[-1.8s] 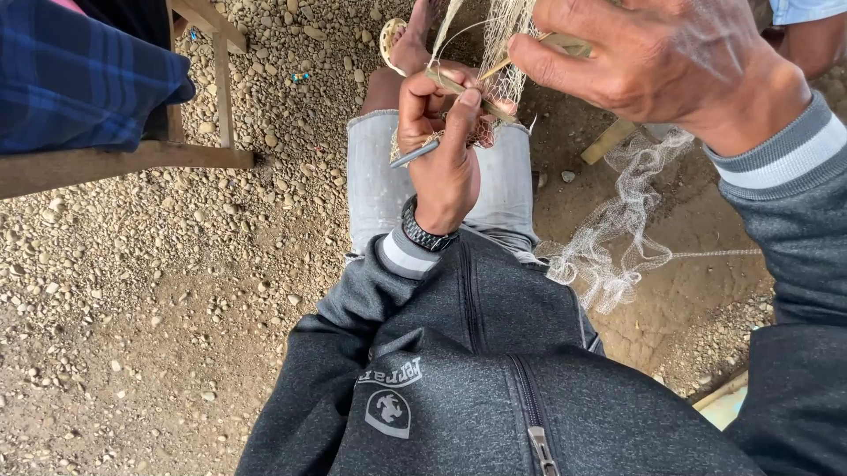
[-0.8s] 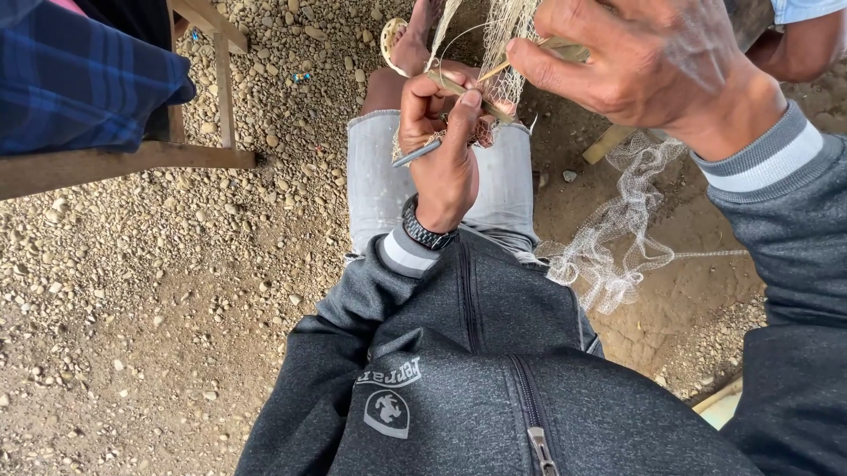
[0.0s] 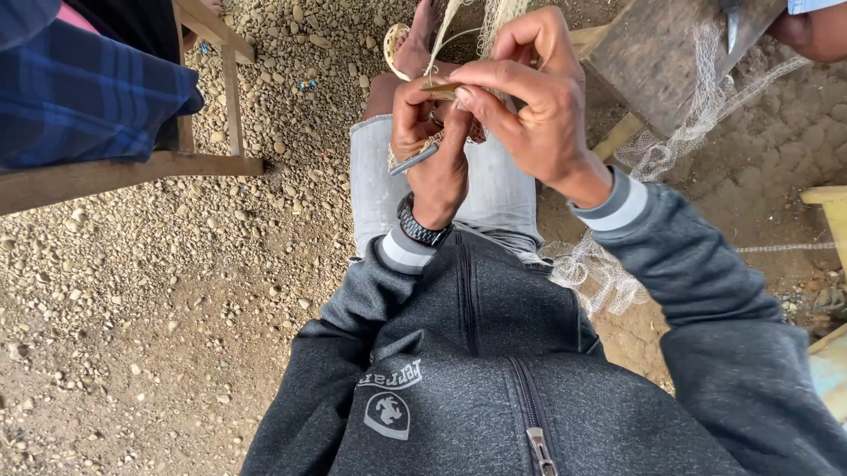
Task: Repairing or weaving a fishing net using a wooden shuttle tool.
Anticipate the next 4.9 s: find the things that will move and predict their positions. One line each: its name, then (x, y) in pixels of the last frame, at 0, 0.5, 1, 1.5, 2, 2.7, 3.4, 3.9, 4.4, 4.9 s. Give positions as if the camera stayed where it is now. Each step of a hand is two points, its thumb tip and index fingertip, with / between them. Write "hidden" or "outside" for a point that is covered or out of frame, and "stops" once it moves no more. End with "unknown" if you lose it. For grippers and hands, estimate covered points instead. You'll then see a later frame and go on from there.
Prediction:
wooden netting shuttle: (457, 91) (559, 159) (444, 308) (466, 315) (419, 349) (525, 62) (494, 87) (406, 287) (452, 296) (415, 298)
flat wooden gauge stick: (447, 90) (460, 103) (456, 133) (452, 140) (434, 126) (454, 118) (458, 121) (463, 124) (468, 129) (459, 142)
cream fishing net: (503, 26) (495, 58) (491, 83) (489, 88) (474, 65) (484, 68) (486, 65) (499, 66) (501, 74) (500, 81)
small grey metal knife: (413, 160) (412, 161) (405, 183) (405, 191) (399, 193) (394, 172) (399, 177) (406, 179) (410, 180) (413, 196)
left hand: (461, 102)/(446, 88) (462, 100)/(449, 89) (461, 137)/(445, 124) (459, 140)/(444, 131) (442, 127)/(426, 119) (455, 117)/(434, 107) (459, 120)/(435, 109) (464, 127)/(445, 116) (470, 132)/(452, 122) (472, 144)/(455, 134)
right hand: (456, 80)/(455, 65) (532, 171)/(557, 118) (446, 289)/(438, 271) (472, 295)/(458, 278) (423, 359)/(408, 298) (513, 46)/(507, 66) (510, 67)/(504, 66) (424, 272)/(435, 277) (454, 281)/(439, 249) (413, 313)/(394, 241)

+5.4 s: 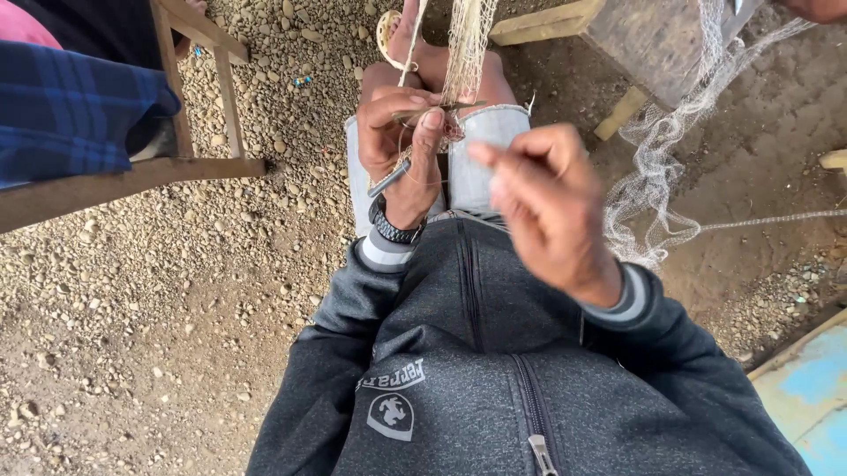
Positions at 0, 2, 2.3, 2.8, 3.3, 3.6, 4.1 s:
wooden netting shuttle: hidden hidden (529, 15) (568, 114) (696, 238) (548, 230) (484, 293)
flat wooden gauge stick: (437, 108) (437, 90) (430, 90) (442, 99) (451, 103) (455, 108) (453, 125)
cream fishing net: (467, 53) (467, 32) (458, 35) (482, 40) (486, 50) (486, 56) (485, 71)
small grey metal knife: (389, 178) (400, 171) (395, 170) (392, 165) (400, 167) (404, 169) (402, 177)
left hand: (434, 111)/(419, 104) (447, 94)/(433, 86) (441, 92)/(429, 83) (457, 106)/(438, 97) (456, 107)/(439, 100) (458, 113)/(440, 102) (454, 128)/(442, 119)
right hand: (498, 178)/(485, 145) outside/(541, 36) (490, 63)/(486, 79) (549, 125)/(525, 106) (778, 234)/(699, 269) (525, 237)/(519, 196) (478, 281)/(463, 262)

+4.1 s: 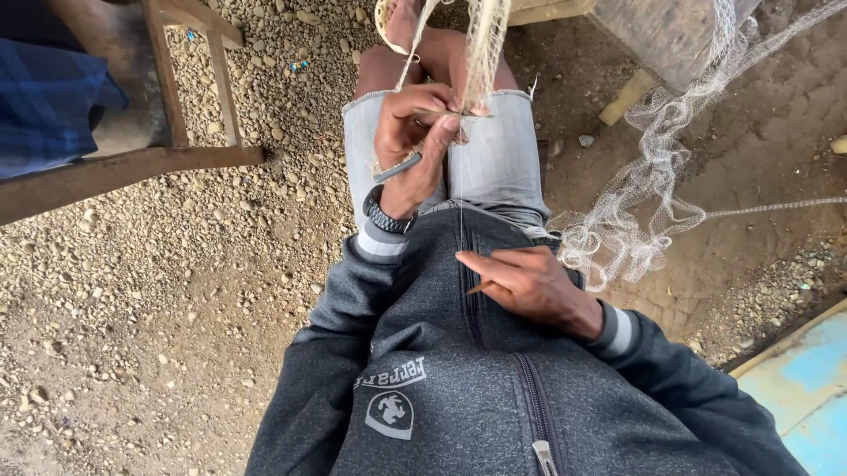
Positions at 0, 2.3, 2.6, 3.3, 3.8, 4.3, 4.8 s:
wooden netting shuttle: (482, 286) hidden (709, 5) (690, 161) (616, 66) (515, 56) (518, 55)
flat wooden gauge stick: (450, 112) (456, 50) (459, 59) (500, 101) (498, 94) (482, 92) (485, 92)
cream fishing net: (483, 56) (480, 17) (487, 24) (537, 40) (526, 37) (507, 32) (508, 32)
small grey metal knife: (397, 168) (393, 115) (400, 122) (442, 167) (431, 154) (419, 155) (421, 156)
left hand: (451, 115)/(438, 107) (446, 48)/(438, 50) (452, 58)/(446, 49) (496, 107)/(497, 98) (492, 96)/(485, 88) (472, 96)/(470, 84) (474, 98)/(470, 86)

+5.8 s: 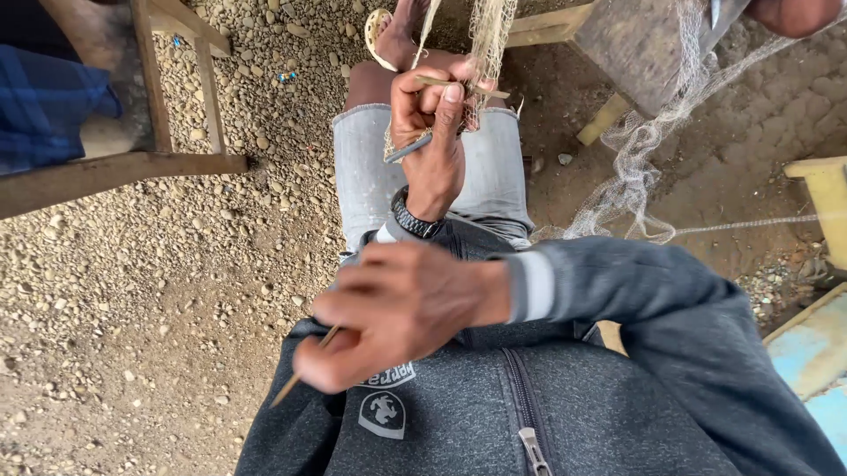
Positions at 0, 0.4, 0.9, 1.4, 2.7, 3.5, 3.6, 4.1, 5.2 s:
wooden netting shuttle: (315, 354) (246, 385) (291, 383) (505, 31) (460, 75) (437, 258) (434, 275) (440, 295) (478, 96)
flat wooden gauge stick: (462, 87) (453, 102) (441, 100) (441, 92) (450, 96) (456, 94) (459, 104) (460, 131) (440, 110)
cream fishing net: (488, 46) (477, 49) (468, 47) (467, 40) (471, 36) (483, 47) (486, 54) (487, 75) (468, 59)
small grey metal knife: (408, 148) (395, 158) (392, 162) (387, 150) (392, 153) (402, 150) (403, 157) (400, 176) (385, 158)
left hand: (452, 89)/(443, 84) (447, 109)/(431, 97) (437, 101)/(422, 98) (437, 88)/(423, 84) (449, 96)/(430, 85) (457, 94)/(441, 87) (459, 104)/(444, 95) (456, 133)/(443, 122) (439, 102)/(422, 102)
right hand: (310, 324)/(316, 339) (288, 365)/(254, 371) (320, 362)/(303, 370) (519, 12)/(508, 32) (482, 88)/(468, 48) (453, 243)/(444, 223) (442, 259)/(427, 234) (442, 269)/(428, 252) unknown

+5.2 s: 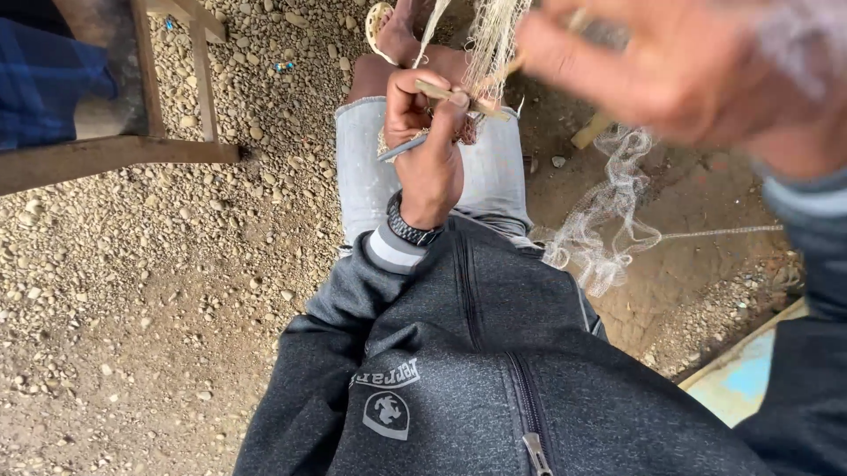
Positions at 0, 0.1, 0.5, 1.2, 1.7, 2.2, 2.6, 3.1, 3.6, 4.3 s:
wooden netting shuttle: (505, 85) (514, 53) (520, 41) (491, 75) (408, 371) (452, 260) (448, 288) (452, 282) (395, 296) (426, 258)
flat wooden gauge stick: (461, 99) (461, 100) (461, 104) (465, 102) (465, 99) (474, 102) (462, 139) (464, 136) (458, 113) (441, 95)
cream fishing net: (492, 49) (493, 43) (487, 46) (493, 38) (497, 47) (510, 47) (493, 73) (495, 68) (491, 51) (469, 41)
small grey metal knife: (402, 147) (399, 149) (401, 156) (402, 151) (413, 154) (416, 157) (399, 185) (409, 181) (393, 171) (387, 168)
left hand: (460, 92)/(443, 91) (458, 92)/(441, 92) (462, 96)/(441, 95) (463, 95)/(441, 89) (467, 97)/(450, 92) (473, 103)/(458, 96) (462, 142)/(449, 136) (460, 137)/(448, 133) (461, 122)/(433, 103) (435, 95)/(418, 90)

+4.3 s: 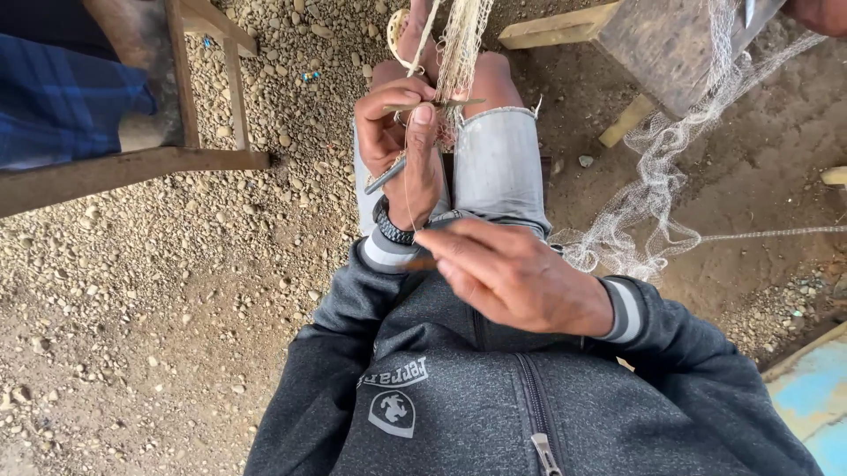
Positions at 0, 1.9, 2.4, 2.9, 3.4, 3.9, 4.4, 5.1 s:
wooden netting shuttle: (423, 263) (462, 79) (464, 82) (489, 96) (518, 112) (597, 102) (566, 210) (504, 251)
flat wooden gauge stick: (435, 104) hidden hidden (447, 91) (447, 94) (464, 100) (473, 105) (476, 82)
cream fishing net: (461, 52) (475, 48) (480, 39) (477, 50) (487, 45) (499, 44) (504, 59) (516, 43)
small grey metal knife: (385, 176) (418, 170) (416, 174) (414, 170) (401, 162) (411, 164) (418, 161) (415, 140)
left hand: (430, 104)/(412, 100) (451, 102)/(448, 95) (452, 98)/(448, 91) (452, 98)/(447, 87) (451, 99)/(443, 92) (473, 103)/(457, 96) (476, 109)/(460, 102) (483, 85)/(471, 75)
right hand: (443, 267)/(420, 232) (437, 68)/(455, 75) (442, 58)/(456, 62) (468, 20)/(492, 45) (507, 146)/(475, 114) (564, 118)/(546, 101) (546, 215)/(541, 182) (503, 233)/(488, 208)

